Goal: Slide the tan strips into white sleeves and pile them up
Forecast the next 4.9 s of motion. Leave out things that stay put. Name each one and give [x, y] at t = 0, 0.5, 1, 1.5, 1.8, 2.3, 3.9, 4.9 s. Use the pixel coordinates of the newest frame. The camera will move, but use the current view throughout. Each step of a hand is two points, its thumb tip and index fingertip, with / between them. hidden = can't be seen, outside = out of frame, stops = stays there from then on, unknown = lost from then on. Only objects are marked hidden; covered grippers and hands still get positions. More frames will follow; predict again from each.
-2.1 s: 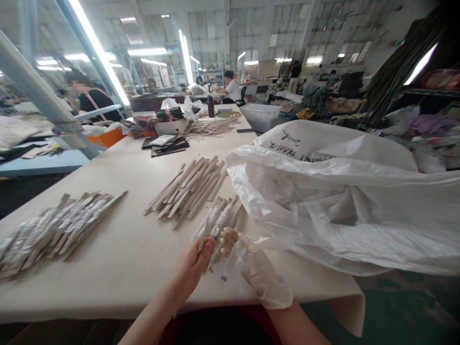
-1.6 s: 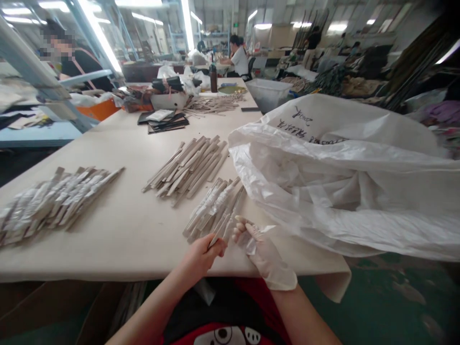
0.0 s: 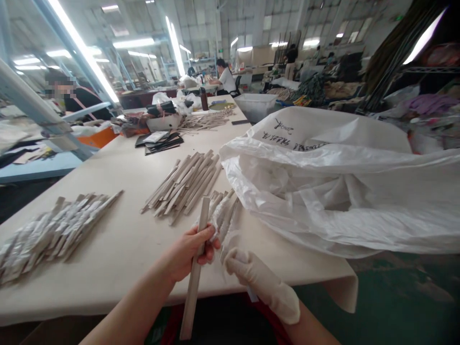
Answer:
bundle of sleeved tan strips: [221, 216] [221, 216] [221, 216] [221, 216] [221, 216] [221, 216] [217, 221] [150, 226]
bunch of white sleeves: [241, 264] [227, 271] [217, 272] [239, 254] [243, 256] [240, 249] [246, 243] hidden
tan strip: [196, 266] [195, 256] [203, 241] [209, 273] [198, 290] [204, 280] hidden hidden
left hand: [219, 228]/[215, 234] [219, 227]/[215, 238] [222, 220]/[216, 230] [218, 270]/[220, 295] [214, 267]/[218, 294] [219, 265]/[222, 285] [221, 228]/[205, 206] [136, 251]/[135, 220]
right hand: [226, 259]/[228, 269] [214, 275]/[209, 273] [207, 277]/[206, 266] [233, 228]/[238, 243] [233, 234]/[239, 244] [230, 233]/[234, 238] [235, 226]/[240, 238] [231, 236]/[221, 237]

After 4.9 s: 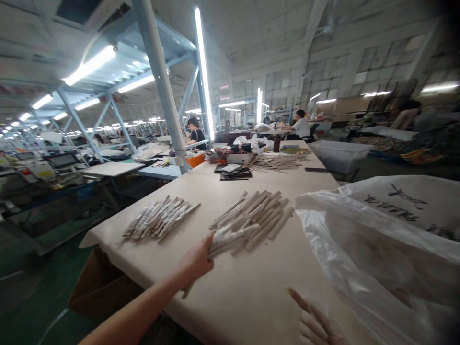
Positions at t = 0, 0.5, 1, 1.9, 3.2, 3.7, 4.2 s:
bundle of sleeved tan strips: [224, 241] [177, 212] [177, 216] [177, 216] hidden hidden hidden
left hand: [208, 259]/[214, 231] [186, 219]/[186, 211] [208, 227]/[206, 218] [302, 290]/[300, 296] [282, 246]/[281, 245] unknown

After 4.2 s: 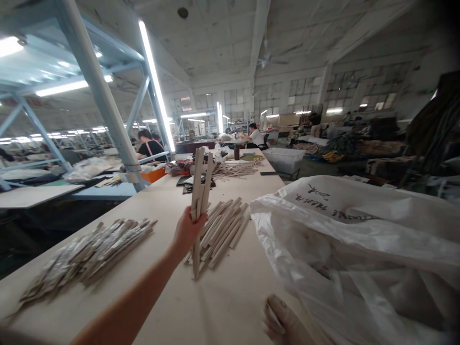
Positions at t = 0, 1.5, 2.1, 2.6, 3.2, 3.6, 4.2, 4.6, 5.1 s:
bunch of tan strips: [199, 206] hidden [199, 330] [211, 323] [218, 315] [217, 292] [221, 302] [223, 288] [210, 310]
bunch of white sleeves: hidden hidden hidden hidden hidden [272, 337] [250, 333] outside outside
tan strip: hidden [228, 344] outside [230, 340] [243, 324] [241, 295] stops
right hand: [269, 298]/[272, 318] [267, 299]/[271, 311] [227, 338]/outside [241, 307]/[242, 324] [255, 296]/[246, 306] [270, 304]/[261, 297] [257, 334]/outside outside outside

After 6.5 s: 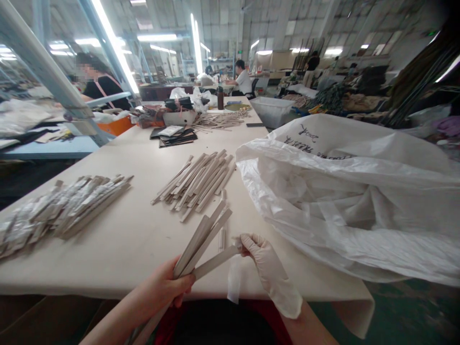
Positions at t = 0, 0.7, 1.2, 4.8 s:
bunch of tan strips: [184, 266] [186, 267] [188, 251] hidden
bunch of white sleeves: [237, 273] [229, 260] hidden hidden
tan strip: [205, 268] [204, 269] [219, 245] [235, 212]
left hand: [193, 279]/[190, 280] [198, 279]/[194, 282] [199, 266]/[193, 276] unknown
right hand: [242, 235]/[237, 243] [226, 248]/[229, 243] [212, 256]/[211, 248] [245, 264]/[229, 266]

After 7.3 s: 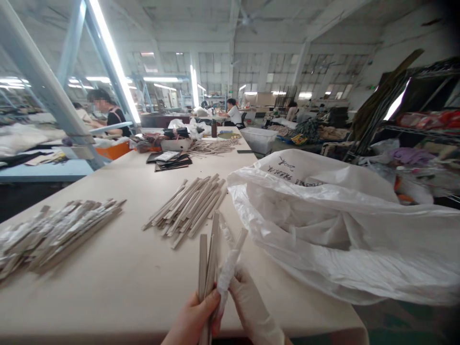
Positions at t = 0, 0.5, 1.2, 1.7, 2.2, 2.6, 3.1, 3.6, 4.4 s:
bunch of tan strips: [207, 283] [188, 268] [217, 275] [217, 262] [215, 279] [208, 285] [205, 269] [202, 257] [245, 252]
bunch of white sleeves: [234, 275] [229, 268] [247, 267] [245, 266] [252, 262] hidden hidden hidden [255, 302]
tan strip: [226, 278] [203, 245] stops
tan strip: hidden hidden hidden hidden [230, 281] [229, 284] [231, 267] [218, 254] [230, 234]
left hand: [220, 286]/[219, 303] [200, 254]/[199, 258] [232, 270]/[231, 278] [225, 268]/[223, 270] [223, 293]/[224, 308] [224, 296]/[215, 306] unknown
right hand: [217, 274]/[215, 284] [226, 268]/[225, 263] [250, 258]/[246, 257] [240, 264]/[238, 275] [253, 248]/[249, 257] [236, 265]/[231, 268] [231, 269]/[210, 278] [259, 254]/[240, 253] [250, 286]/[249, 283]

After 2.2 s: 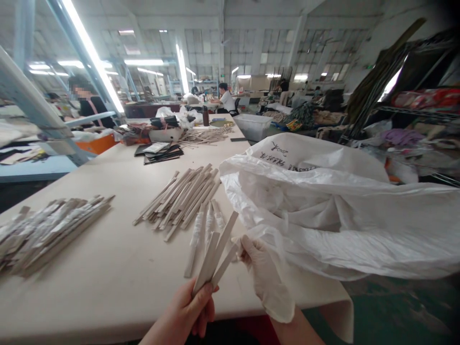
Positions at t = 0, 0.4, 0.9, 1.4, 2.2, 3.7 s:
bunch of tan strips: [206, 270] [199, 276] [196, 261] [194, 249] [237, 242] hidden
bunch of white sleeves: [243, 251] hidden hidden hidden [247, 289] [260, 251]
tan strip: [219, 272] [218, 275] [220, 258] [209, 245] [220, 225] [220, 225]
right hand: [244, 237]/[241, 247] [227, 255]/[223, 258] [221, 260]/[201, 269] [250, 242]/[232, 242] [241, 274]/[242, 271] [255, 234]/[256, 249]

